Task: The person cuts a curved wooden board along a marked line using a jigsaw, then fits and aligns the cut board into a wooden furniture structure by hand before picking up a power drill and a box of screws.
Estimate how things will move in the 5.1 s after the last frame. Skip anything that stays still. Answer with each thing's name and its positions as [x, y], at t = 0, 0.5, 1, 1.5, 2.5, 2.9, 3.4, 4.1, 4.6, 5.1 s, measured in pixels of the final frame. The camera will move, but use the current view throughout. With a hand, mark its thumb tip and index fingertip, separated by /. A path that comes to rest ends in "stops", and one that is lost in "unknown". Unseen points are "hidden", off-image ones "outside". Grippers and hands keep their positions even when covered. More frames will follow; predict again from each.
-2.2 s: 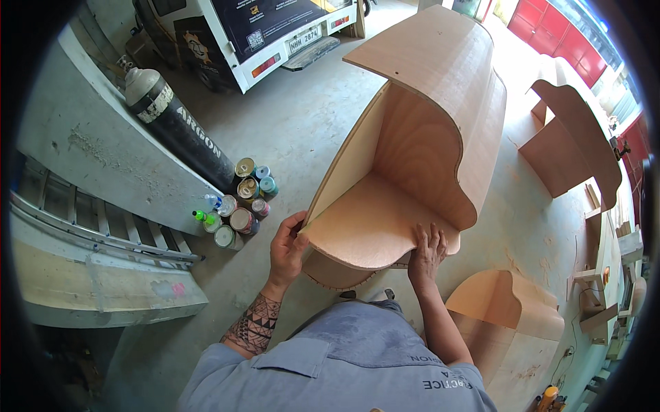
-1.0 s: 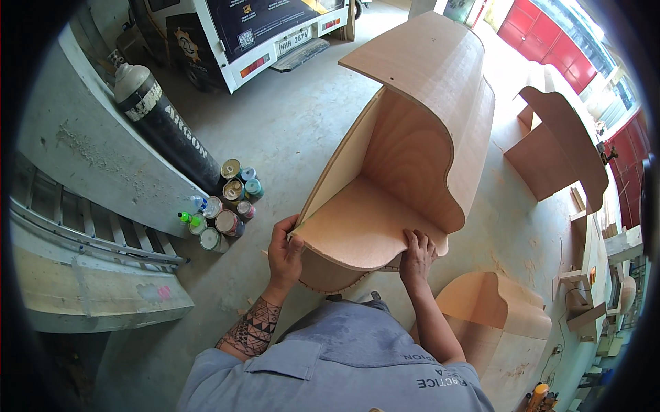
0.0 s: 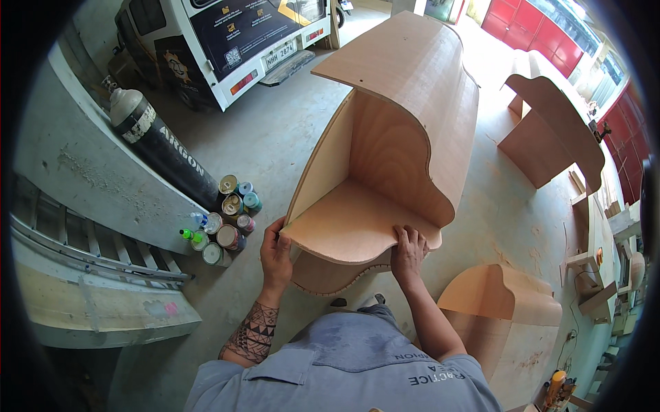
curved plywood board: [355, 225] [353, 226] [348, 227] [350, 225] [351, 225] [352, 225] [350, 224] [356, 226] [365, 219] [395, 174]
right hand: [401, 245]/[398, 227] [399, 244]/[399, 227] [401, 245]/[400, 227] [403, 246]/[402, 227] [405, 241]/[401, 225] [406, 242]/[402, 226] [404, 242]/[401, 227] [399, 243]/[399, 226] [403, 236]/[405, 226] [416, 199]/[438, 183]

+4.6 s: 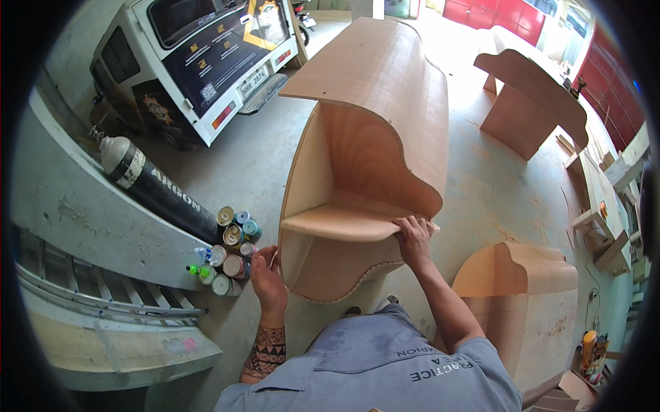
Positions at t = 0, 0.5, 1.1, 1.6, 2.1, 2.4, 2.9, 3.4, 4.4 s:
curved plywood board: [353, 219] [372, 172] [410, 166] [410, 166] [410, 166] hidden hidden hidden hidden
left hand: [258, 258]/[268, 249] [266, 250]/[266, 245] [406, 245]/[405, 244] [500, 192]/[498, 190] [493, 126]/[491, 126] [481, 90]/[478, 90] [460, 68]/[458, 69] [390, 31]/[377, 24] [416, 8]/[405, 13]
right hand: [398, 231]/[397, 221] [403, 194]/[420, 174] [480, 240]/[489, 239] [483, 275]/[485, 276] [498, 239]/[498, 243] [501, 241]/[498, 246] [504, 192]/[503, 197] [489, 110]/[489, 114] [420, 73]/[420, 77]

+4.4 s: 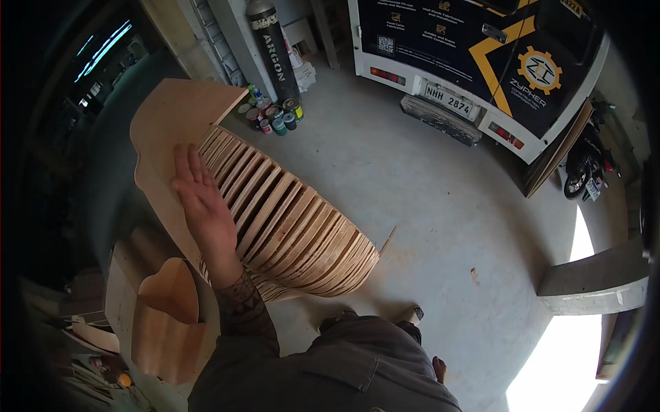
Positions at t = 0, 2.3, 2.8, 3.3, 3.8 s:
left hand: [193, 164]/[200, 133] [413, 297]/[412, 295] [464, 355]/[468, 355] [448, 350]/[448, 347] [478, 346]/[478, 344]
right hand: [439, 358]/[437, 359] [483, 206]/[484, 208] [482, 231]/[488, 233] [456, 242]/[456, 239] [449, 234]/[451, 231]

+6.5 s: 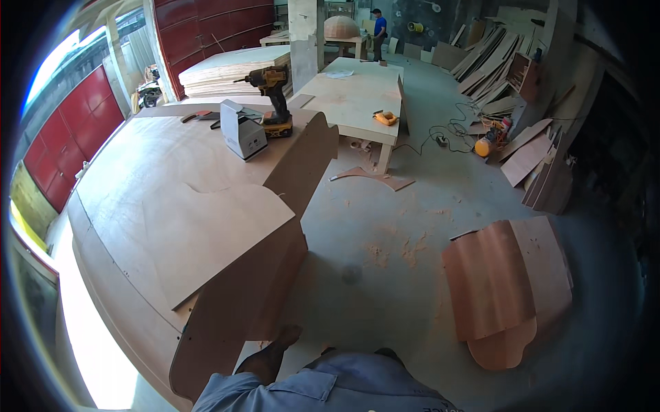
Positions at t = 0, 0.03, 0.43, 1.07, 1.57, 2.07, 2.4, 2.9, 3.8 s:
left hand: [299, 337]/[299, 337] [300, 332]/[300, 332] [323, 302]/[324, 310] [344, 264]/[341, 273] [397, 173]/[393, 179] [441, 177]/[436, 180] [442, 171]/[437, 173] [410, 159]/[407, 162] [375, 199]/[376, 207]
right hand: [402, 387]/[406, 386] [403, 385]/[407, 384] [421, 342]/[423, 340] [436, 245]/[436, 249] [448, 233]/[446, 242] [452, 203]/[445, 210] [482, 217]/[474, 220] [462, 218]/[456, 217] [434, 161]/[433, 165]

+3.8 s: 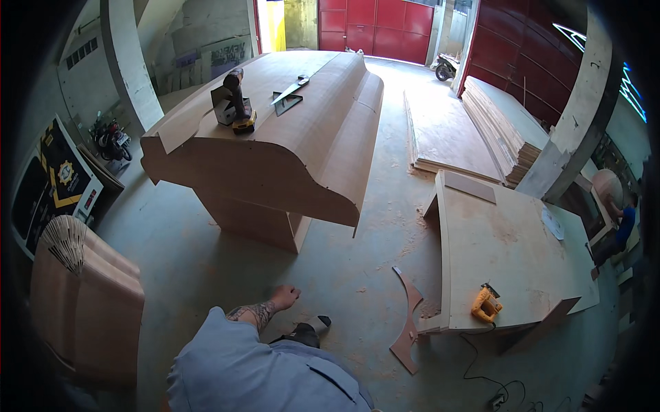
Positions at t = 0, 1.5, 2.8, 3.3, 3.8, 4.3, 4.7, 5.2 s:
yellow and black cordless drill: [239, 101] [281, 266] hidden [144, 297] [128, 313] [126, 319] [120, 340] [114, 365]
white cardboard box of screws: [224, 106] [237, 107] [166, 311] outside outside hidden hidden hidden
left hand: [301, 290]/[297, 295] [241, 115]/[232, 100] [121, 269]/[172, 285] [104, 376]/[128, 411] outside unknown
right hand: [417, 398]/[413, 398] [272, 266]/[293, 262] [172, 318]/[173, 319] [154, 302]/[154, 299] [136, 318]/[137, 312] [136, 329]/[138, 324] [128, 344]/[132, 340] [118, 368]/[122, 367]

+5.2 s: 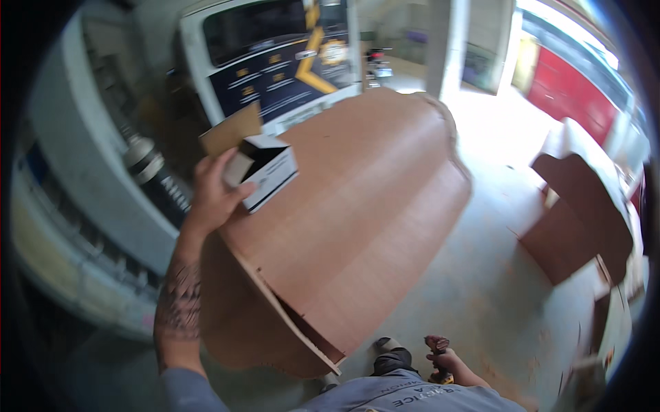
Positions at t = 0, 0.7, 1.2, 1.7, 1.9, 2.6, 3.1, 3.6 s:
yellow and black cordless drill: [439, 357] outside outside outside [280, 373] hidden hidden hidden
left hand: [253, 184]/[236, 152] [254, 152]/[251, 149] [258, 143]/[255, 137] [221, 118]/[227, 120] [172, 242]/[180, 236] [219, 304]/[227, 299] [410, 319]/[411, 316] [475, 284]/[471, 285]
right hand: [428, 359]/[432, 358] outside outside outside [265, 379]/[269, 356] [275, 358]/[278, 342] [451, 373]/[448, 376] [490, 371]/[484, 366]

